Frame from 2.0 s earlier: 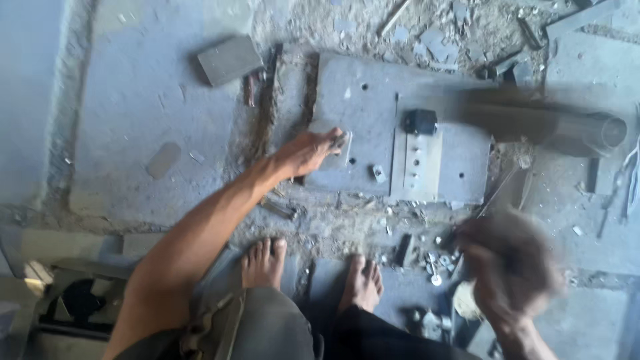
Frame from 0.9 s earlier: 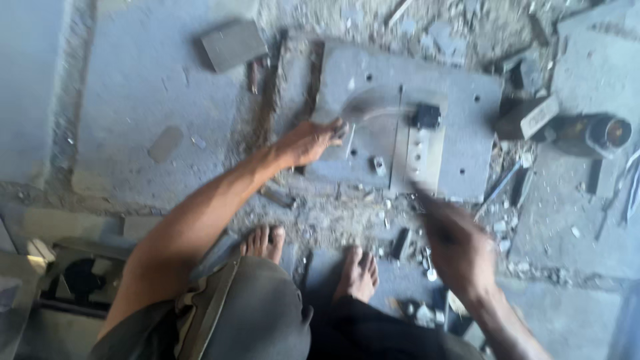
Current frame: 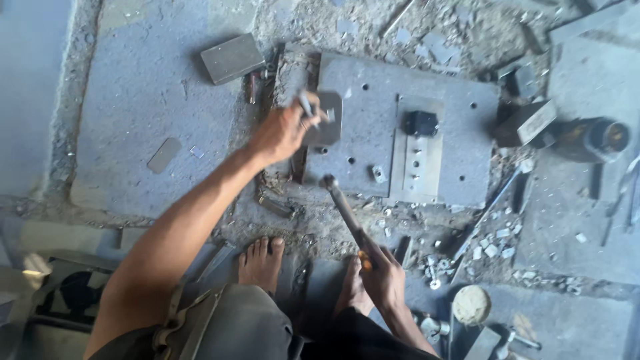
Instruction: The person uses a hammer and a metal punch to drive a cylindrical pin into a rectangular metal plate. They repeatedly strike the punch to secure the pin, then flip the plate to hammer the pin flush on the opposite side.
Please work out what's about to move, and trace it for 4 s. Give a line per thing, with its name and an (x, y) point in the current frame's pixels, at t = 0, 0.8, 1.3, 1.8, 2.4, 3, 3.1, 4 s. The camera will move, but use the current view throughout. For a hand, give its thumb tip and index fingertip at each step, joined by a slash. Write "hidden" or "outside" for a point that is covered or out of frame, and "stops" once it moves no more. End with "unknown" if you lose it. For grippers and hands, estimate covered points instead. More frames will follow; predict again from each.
slotted metal plate: (325, 118) (322, 138) (334, 148) (344, 154) (349, 146) (345, 154) (345, 155) (344, 160)
ball-peen hammer with dark handle: (347, 217) (364, 259) (380, 263) (385, 274) stops
pointed metal punch: (308, 108) (294, 104) (399, 221) (419, 225) (385, 151) (370, 152) (369, 156) (353, 189)
left hand: (311, 115)/(311, 105) (304, 116)/(305, 110) (314, 146)/(309, 142) (341, 178)/(336, 127) (350, 169)/(341, 121) (347, 176)/(340, 125) (338, 189)/(331, 138) (346, 180)/(339, 125)
right hand: (366, 251)/(364, 230) (368, 297)/(370, 278) (390, 234)/(382, 231) (420, 225)/(420, 224) (396, 152)/(400, 149) (381, 159)/(383, 149) (366, 180)/(362, 165) (361, 206)/(356, 199)

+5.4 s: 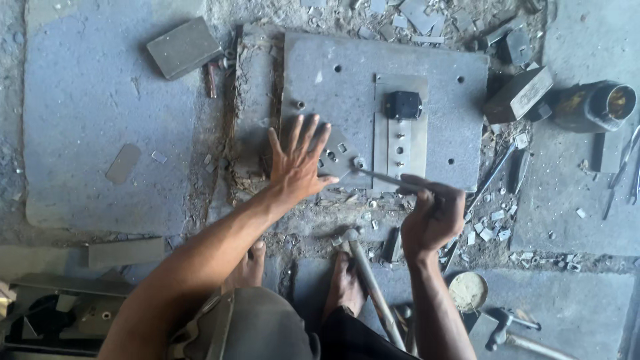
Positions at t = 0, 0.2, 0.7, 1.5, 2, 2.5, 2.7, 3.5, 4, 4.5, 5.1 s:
slotted metal plate: (334, 154) (334, 154) (337, 152) (334, 153) (332, 154) (325, 141) (327, 142) (329, 141) (326, 142) stops
ball-peen hammer with dark handle: (373, 285) (373, 285) (373, 285) (373, 285) (373, 285) (374, 273) (377, 274) (446, 290) (362, 185) (355, 169) (354, 176)
pointed metal punch: (392, 181) (371, 162) (353, 147) (355, 180) (357, 197) (430, 265) stops
left hand: (337, 185)/(325, 123) (337, 184)/(324, 123) (341, 179)/(326, 120) (340, 177)/(329, 128) (337, 181)/(321, 124) (331, 170)/(305, 113) stops
right hand: (430, 183)/(428, 185) (402, 164)/(405, 163) (362, 148)/(367, 145) (322, 84)/(320, 79) (375, 208)/(370, 202) (383, 279)/(393, 262) (376, 298)/(384, 281) (379, 234)/(387, 214) (370, 218)/(377, 208) (365, 208)/(368, 196) (360, 213)/(370, 195)

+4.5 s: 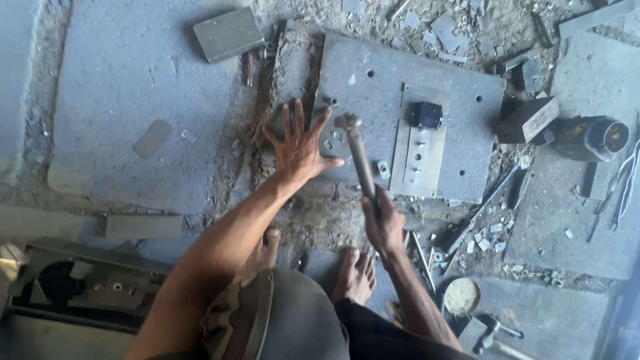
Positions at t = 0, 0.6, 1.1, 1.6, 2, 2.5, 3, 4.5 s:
ball-peen hammer with dark handle: (362, 165) (363, 170) (364, 175) (363, 169) (382, 195) (381, 223) (361, 171) (360, 173)
left hand: (344, 168)/(326, 107) (340, 166)/(325, 107) (341, 165)/(328, 105) (339, 165)/(325, 106) (316, 150)/(305, 111) (318, 159)/(324, 121) (323, 163)/(328, 106) (318, 162)/(329, 108)
right hand: (367, 203)/(370, 193) (364, 206)/(374, 191) (370, 212)/(383, 196) (366, 205)/(377, 187) (380, 230)/(388, 218) (375, 257)/(384, 244) (366, 204)/(375, 187) (363, 205)/(374, 186)

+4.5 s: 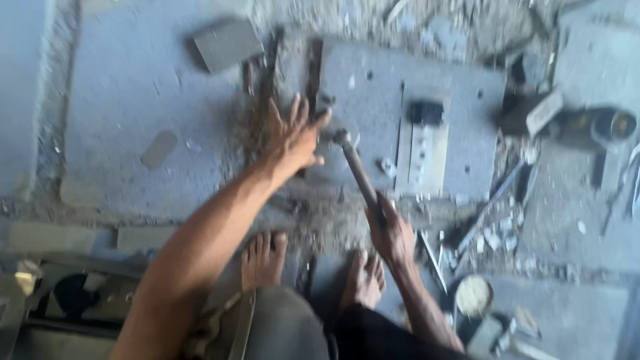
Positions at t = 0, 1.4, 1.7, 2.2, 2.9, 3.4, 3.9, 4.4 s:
slotted metal plate: (330, 145) (330, 149) (317, 135) (326, 158) (341, 169) (340, 173) (348, 177) (353, 184)
ball-peen hammer with dark handle: (360, 178) (369, 168) (363, 241) (412, 254) stops
small metal fitting with cylindrical pin: (387, 167) (387, 167) (387, 167) (391, 162) (350, 171) (350, 172) (351, 175) (353, 182)
left hand: (320, 167)/(329, 112) (323, 167)/(324, 109) (308, 139)/(303, 124) (316, 179)/(311, 160) (333, 191)/(326, 164) (335, 192)/(329, 168) (336, 195)/(331, 173) (345, 187)/(347, 178)
right hand: (368, 208)/(378, 189) (369, 201)/(373, 192) (365, 266)/(360, 272) (388, 169)/(394, 159) (352, 184)/(355, 166) (351, 185)/(354, 166) (377, 177)/(391, 155) (359, 188)/(356, 178)

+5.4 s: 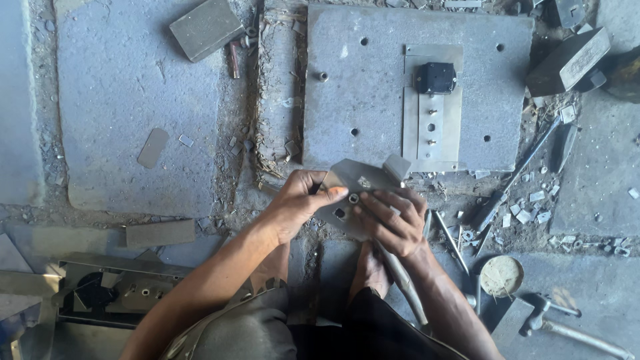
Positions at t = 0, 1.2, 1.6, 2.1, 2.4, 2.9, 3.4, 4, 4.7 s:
slotted metal plate: (356, 198) (305, 165) (333, 155) (369, 141) (373, 168) (386, 181) (379, 176) (368, 169) (299, 133)
ball-peen hammer with dark handle: (402, 280) (402, 280) (402, 280) (402, 280) (402, 280) (402, 280) (402, 280) (402, 280) (419, 252)
small metal fitting with cylindrical pin: (353, 198) (303, 169) (327, 153) (359, 133) (367, 170) (383, 181) (375, 178) (365, 170) (298, 134)
ball-peen hammer with pale handle: (575, 334) (575, 334) (583, 359) outside outside outside outside outside hidden
left hand: (342, 193)/(343, 195) (308, 178)/(309, 173) (331, 172)/(330, 164) (358, 167)/(356, 156) (366, 168)/(365, 152) (375, 180)/(379, 172) (365, 175)/(369, 168) (352, 164)/(340, 155) (291, 133)/(290, 126)
right hand: (357, 216)/(359, 211) (419, 278)/(430, 272) (548, 341)/(551, 343) (549, 326)/(556, 324) (567, 333)/(574, 329) (395, 187)/(397, 168) (395, 183)/(391, 164) (413, 173)/(383, 161) (405, 271)/(428, 251)

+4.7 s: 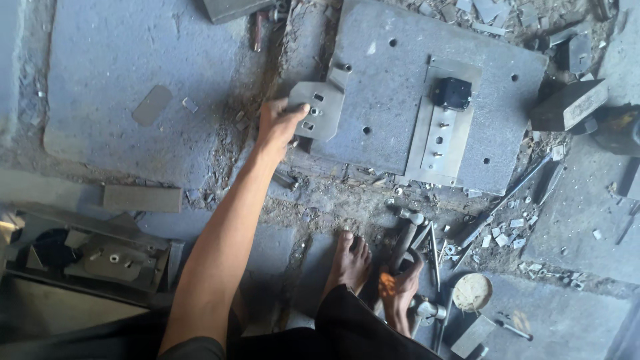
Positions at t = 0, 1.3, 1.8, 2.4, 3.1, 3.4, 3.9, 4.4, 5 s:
slotted metal plate: (316, 110) (324, 109) (326, 109) (331, 120) (329, 116) (328, 123) (326, 107) (325, 108) (369, 117)
ball-peen hammer with dark handle: (402, 250) (362, 147) (394, 167) (393, 155) (385, 160) (364, 162) (433, 198) (354, 167) (368, 249)
small metal fitting with cylindrical pin: (314, 111) (322, 111) (323, 111) (329, 123) (327, 119) (327, 125) (323, 109) (342, 113) (370, 119)
left hand: (309, 108)/(307, 101) (314, 103)/(313, 100) (316, 109)/(315, 106) (318, 112)/(312, 104) (314, 110)/(310, 101) (319, 109)/(313, 105) (315, 108)/(310, 102) (321, 107)/(313, 99) (354, 136)/(357, 123)
right hand: (387, 266)/(412, 250) (376, 187)/(382, 164) (382, 195)/(380, 177) (394, 200)/(399, 182) (383, 207)/(386, 189) (373, 200)/(369, 181) (378, 208)/(376, 194) (359, 187)/(371, 163) (385, 197)/(390, 187)

